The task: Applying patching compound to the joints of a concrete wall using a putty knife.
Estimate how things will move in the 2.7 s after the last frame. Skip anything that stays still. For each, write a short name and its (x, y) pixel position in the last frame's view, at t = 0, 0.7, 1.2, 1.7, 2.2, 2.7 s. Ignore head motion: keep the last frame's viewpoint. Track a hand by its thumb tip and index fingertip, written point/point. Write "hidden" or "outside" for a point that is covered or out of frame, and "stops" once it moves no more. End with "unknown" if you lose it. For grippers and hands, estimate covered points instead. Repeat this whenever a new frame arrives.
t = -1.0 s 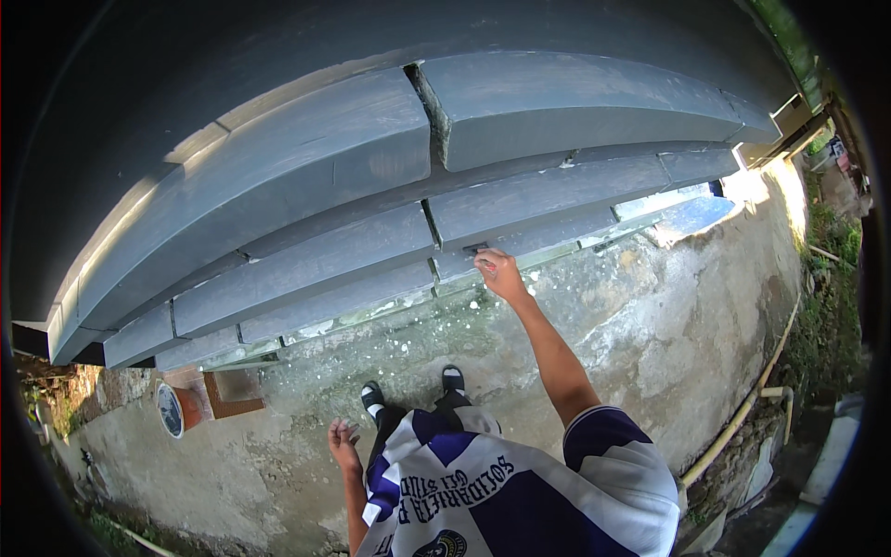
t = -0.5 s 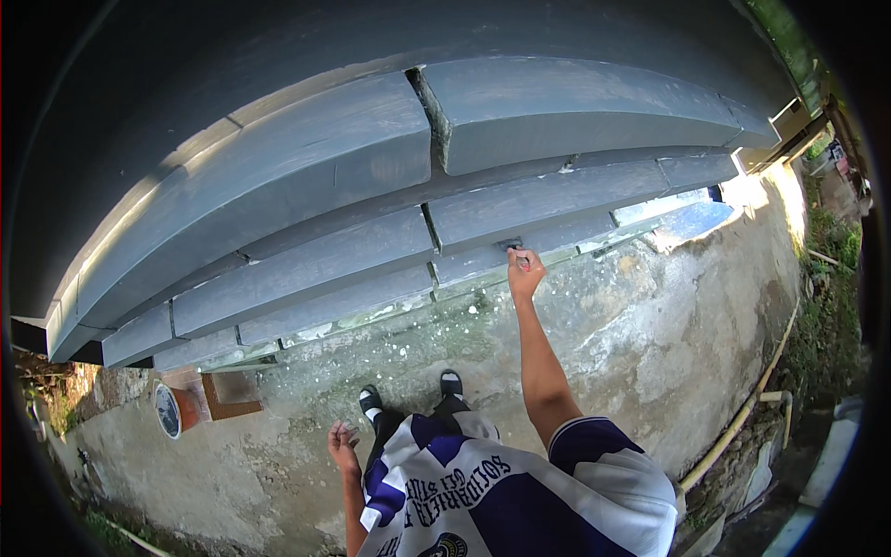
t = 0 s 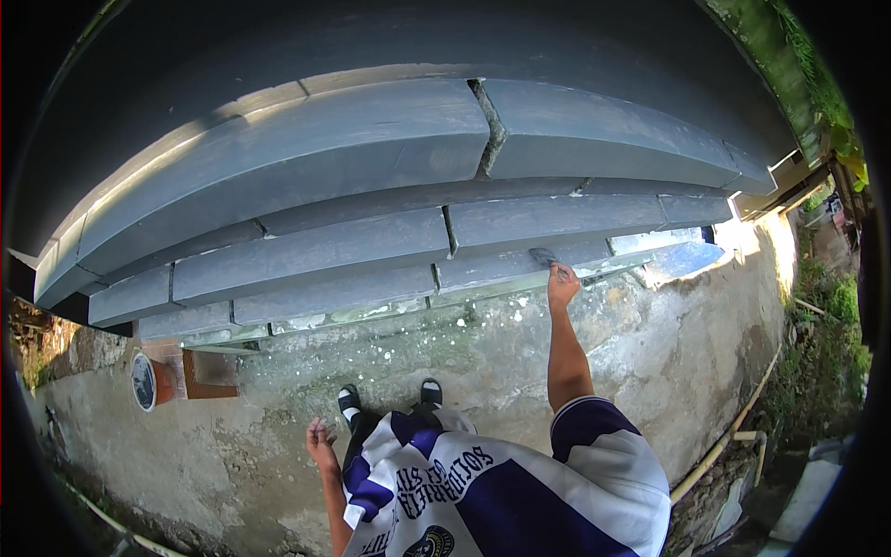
small paintbrush with gray-coated bristles: (547, 260) (486, 278) (495, 274) (451, 276) (451, 280) (456, 288)
right hand: (553, 267)/(555, 266) (491, 287)/(494, 285) (492, 285)/(494, 284) (453, 286)/(457, 283) (453, 293)/(457, 290) (457, 297)/(462, 296)

